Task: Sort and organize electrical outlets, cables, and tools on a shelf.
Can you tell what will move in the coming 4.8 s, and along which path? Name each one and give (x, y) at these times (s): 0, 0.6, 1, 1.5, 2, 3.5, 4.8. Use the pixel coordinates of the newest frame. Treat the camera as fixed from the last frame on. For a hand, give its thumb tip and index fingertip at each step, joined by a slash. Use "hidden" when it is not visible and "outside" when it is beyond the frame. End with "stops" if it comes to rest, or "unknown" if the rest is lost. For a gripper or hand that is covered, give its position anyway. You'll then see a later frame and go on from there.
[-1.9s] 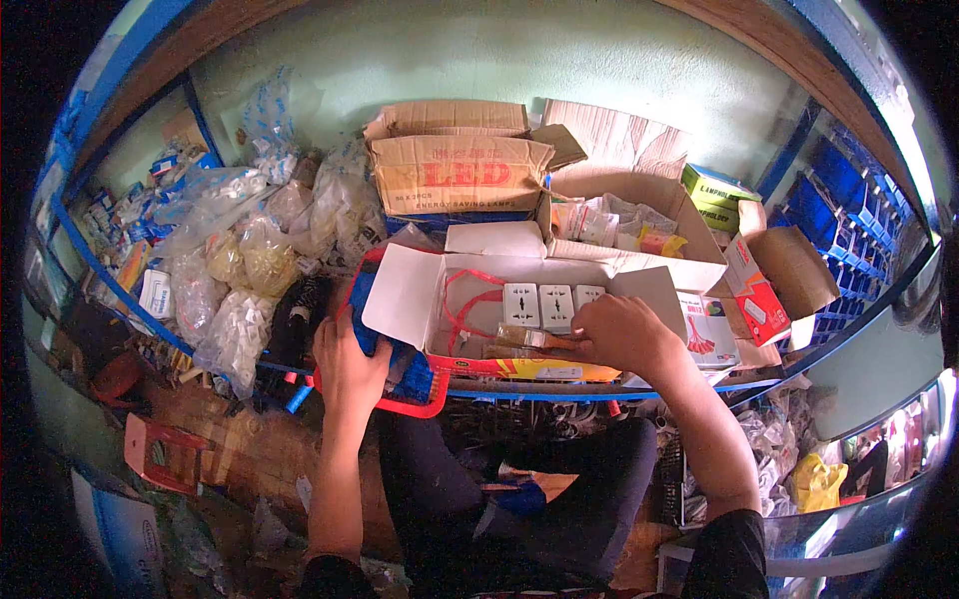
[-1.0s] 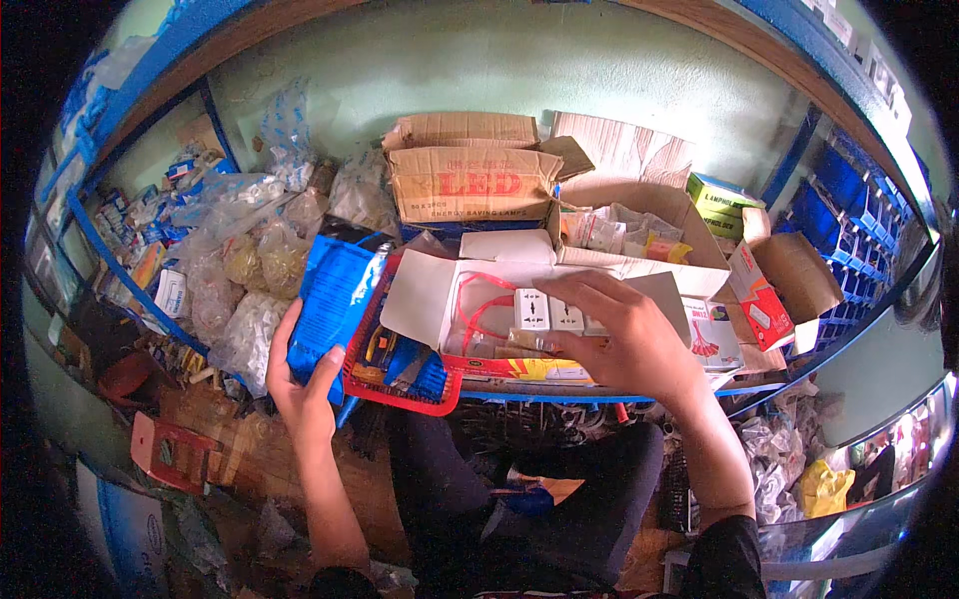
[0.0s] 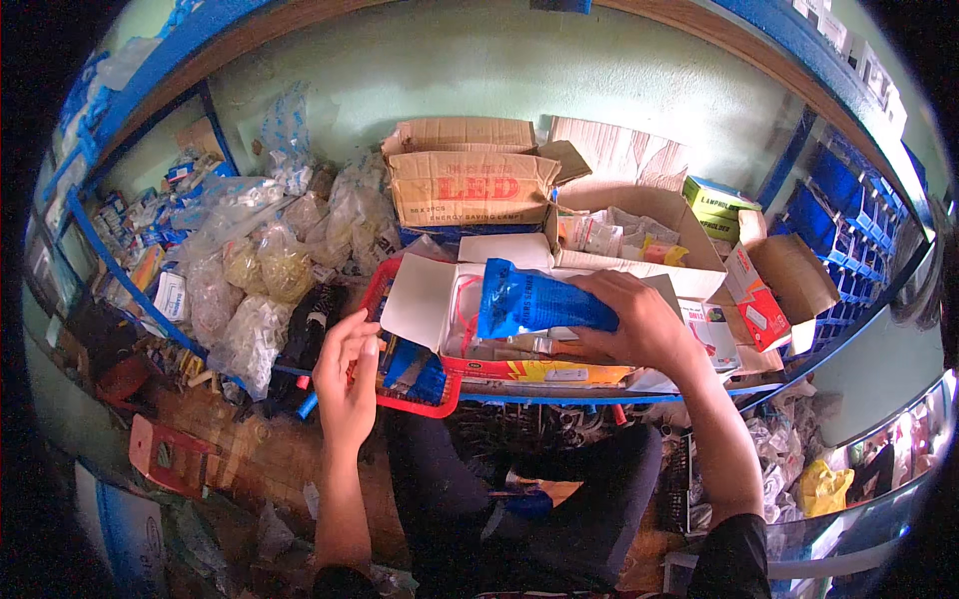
blue plastic packet: (545, 302) (540, 296) (535, 302) (537, 350) (533, 348) hidden hidden
blue plastic packet: (414, 370) (414, 370) (416, 369) (419, 367) (422, 366) (521, 347) (529, 348)
left hand: (372, 344)/(363, 312) (406, 355)/(388, 336) (408, 360)/(385, 331) (424, 364)/(403, 325) (446, 375)/(418, 309) (497, 367)/(509, 320) (391, 337)/(382, 323)
right hand: (578, 334)/(571, 279) (561, 317)/(553, 279) (562, 324)/(559, 291) (570, 371)/(565, 339) (563, 367)/(563, 332) (564, 371)/(544, 302) (568, 360)/(558, 326)

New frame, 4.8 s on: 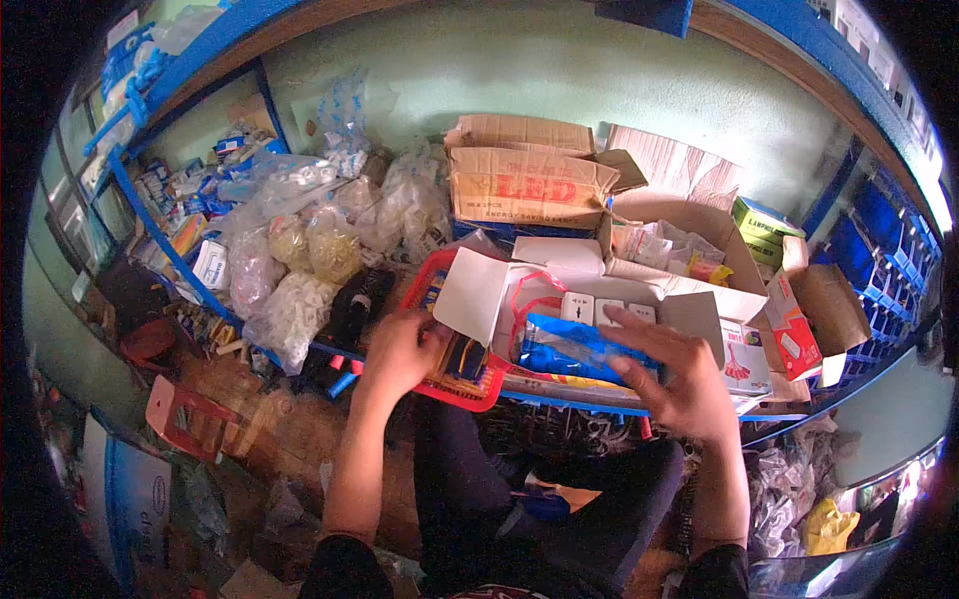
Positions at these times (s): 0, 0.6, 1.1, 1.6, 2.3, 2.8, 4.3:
carded yellow-blue pliers: (444, 341) (444, 333) (378, 277) (554, 295) (585, 304) (579, 303) (599, 309)
carded yellow-blue pliers: hidden hidden (434, 344) (434, 344) (434, 344) (441, 339) (597, 340)
left hand: (435, 327)/(426, 311) (464, 339)/(427, 317) (391, 314)/(350, 289) (503, 329)/(524, 253) (420, 270)/(418, 254) (453, 335)/(438, 313) (564, 358)/(590, 305)
right hand: (615, 367)/(608, 332) (623, 374)/(617, 352) (668, 346)/(659, 327) (578, 332)/(574, 238) (592, 333)/(590, 290) (597, 318)/(601, 287) (698, 353)/(696, 336)

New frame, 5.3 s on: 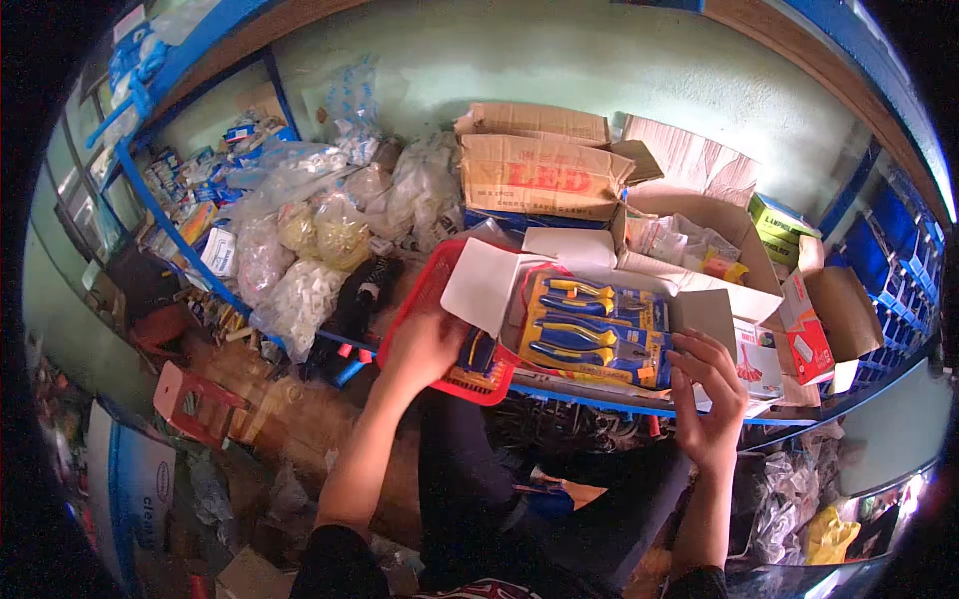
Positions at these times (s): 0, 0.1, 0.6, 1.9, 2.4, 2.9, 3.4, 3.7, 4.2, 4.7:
carded yellow-blue pliers: (593, 346) (593, 346) (593, 346) (593, 346) (593, 346) (593, 346) (593, 346) (593, 346) (579, 360) (578, 367)
carded yellow-blue pliers: (478, 350) (486, 342) hidden (614, 237) (607, 294) (603, 292) (603, 292) (603, 292) (595, 302) (599, 306)
left hand: (449, 314)/(440, 300) (486, 338)/(477, 308) (493, 327)/(499, 297) (555, 263)/(554, 225) (590, 307)/(598, 275) (447, 249)/(449, 258) (544, 283)/(550, 281) (555, 271)/(543, 250) (546, 270)/(538, 241) (522, 267)/(528, 261)
right hand: (673, 373)/(671, 356) (661, 366)/(658, 348) (672, 361)/(668, 343) (716, 351)/(731, 325) (715, 349)/(736, 323) (670, 350)/(682, 324) (672, 313)/(671, 306) (656, 284)/(677, 291) (651, 288)/(671, 275) (655, 297)/(697, 257)

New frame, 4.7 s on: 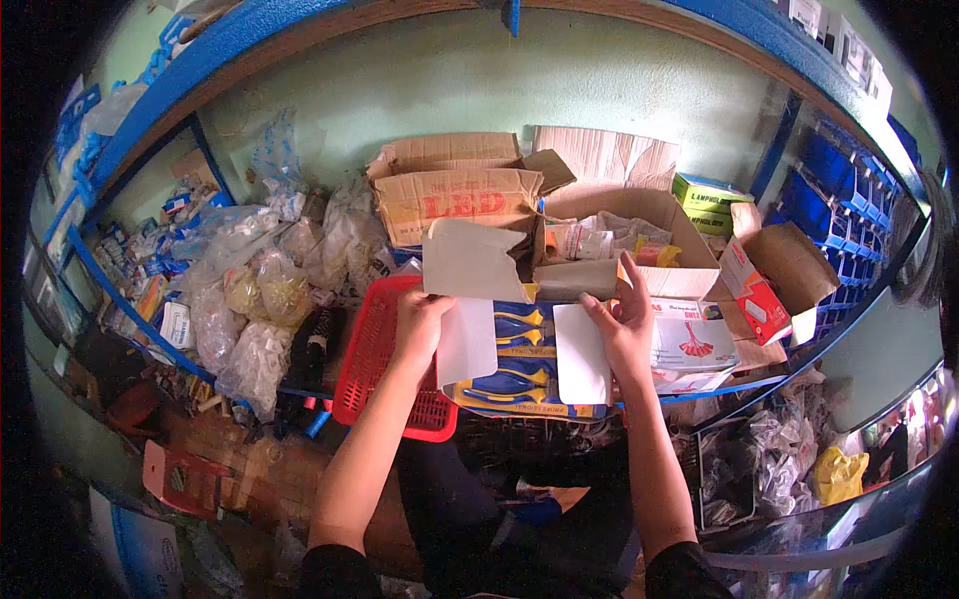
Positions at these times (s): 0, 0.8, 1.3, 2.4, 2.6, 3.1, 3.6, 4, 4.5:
red and yellow cardboard box: (526, 355) (528, 357) (526, 357) (529, 353) (528, 351) (531, 333) (528, 342) stops
left hand: (452, 297)/(457, 291) (452, 293)/(459, 287) (449, 293)/(458, 290) (455, 296)/(453, 281) (473, 356)/(469, 322) (490, 403)/(494, 352) (485, 403)/(496, 342) (491, 400)/(499, 349) (463, 348)/(455, 319)
right hand: (585, 300)/(621, 253) (602, 301)/(654, 251) (605, 290)/(641, 245) (592, 261)/(592, 239) (593, 248)/(593, 224) (607, 356)/(592, 341) (577, 392)/(581, 363) (541, 411)/(559, 344) (537, 408)/(563, 369)

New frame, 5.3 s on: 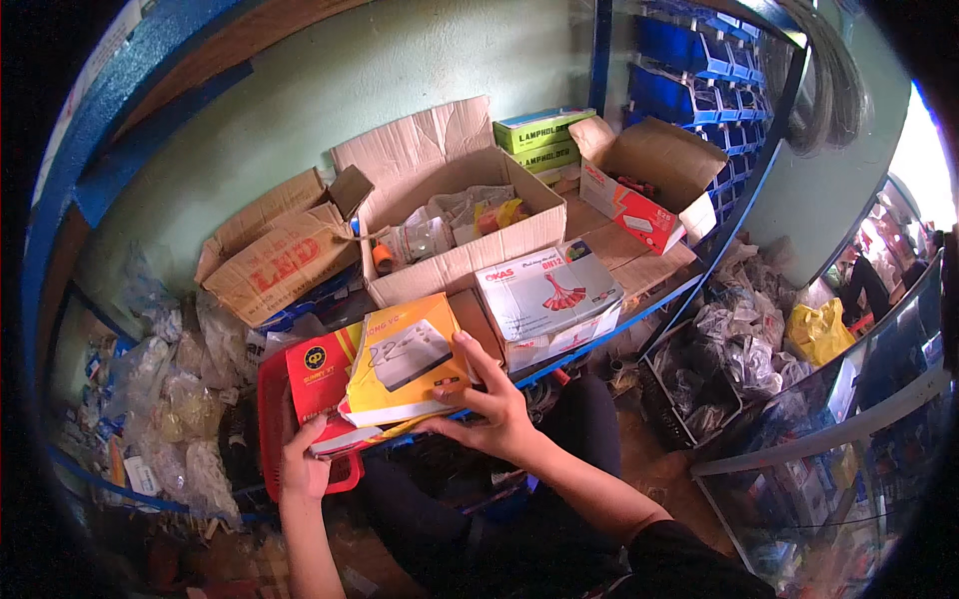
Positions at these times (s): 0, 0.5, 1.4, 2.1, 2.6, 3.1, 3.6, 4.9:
red and yellow cardboard box: (381, 370) (387, 371) (420, 395) (704, 326) (660, 307) (635, 258) (629, 253) (617, 240)
left hand: (315, 422)/(302, 383) (320, 423)/(301, 378) (318, 417)/(311, 338) (680, 286)/(686, 258) (623, 278)/(630, 243) (587, 254)/(598, 238) (617, 266)/(605, 241) (414, 306)/(387, 183)
right hand: (428, 425)/(435, 394) (449, 371)/(465, 343) (504, 419)/(495, 380) (729, 386)/(719, 372) (689, 352)/(690, 344) (651, 282)/(660, 294) (649, 272)/(671, 292) (711, 243)/(702, 241)

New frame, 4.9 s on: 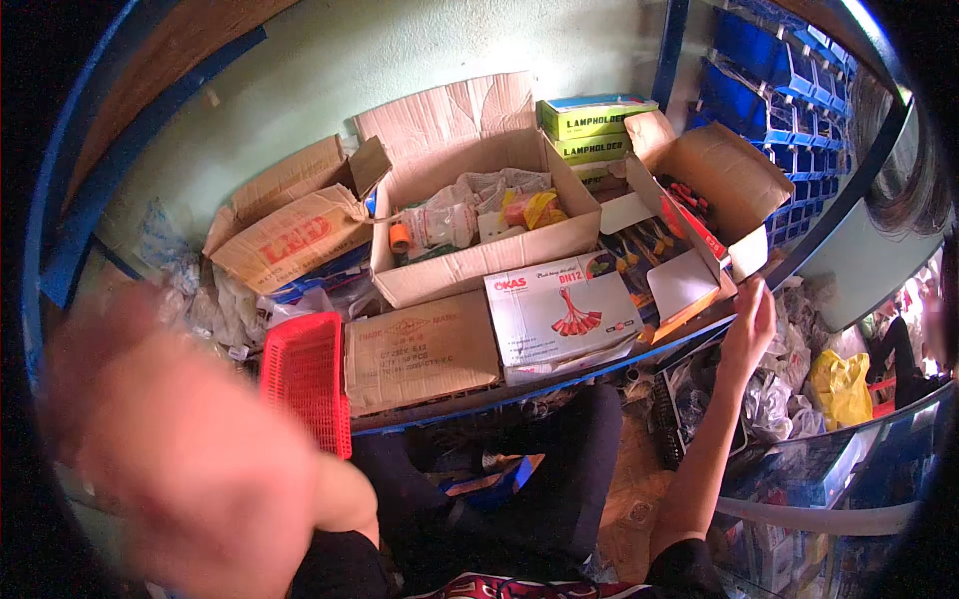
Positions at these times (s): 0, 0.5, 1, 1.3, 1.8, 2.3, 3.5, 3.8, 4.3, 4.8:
red and yellow cardboard box: (656, 258) (661, 256) (677, 254) (681, 253) (681, 259) (672, 255) (663, 254) (674, 264) (676, 265) (684, 270)
right hand: (755, 288)/(746, 280) (746, 226)/(737, 239) (745, 229)/(731, 232) (733, 217)/(717, 218) (739, 217)/(723, 215) (751, 222)/(734, 214) (750, 216)/(729, 208) (748, 225)/(724, 215) (753, 224)/(724, 219) (748, 235)/(715, 234)

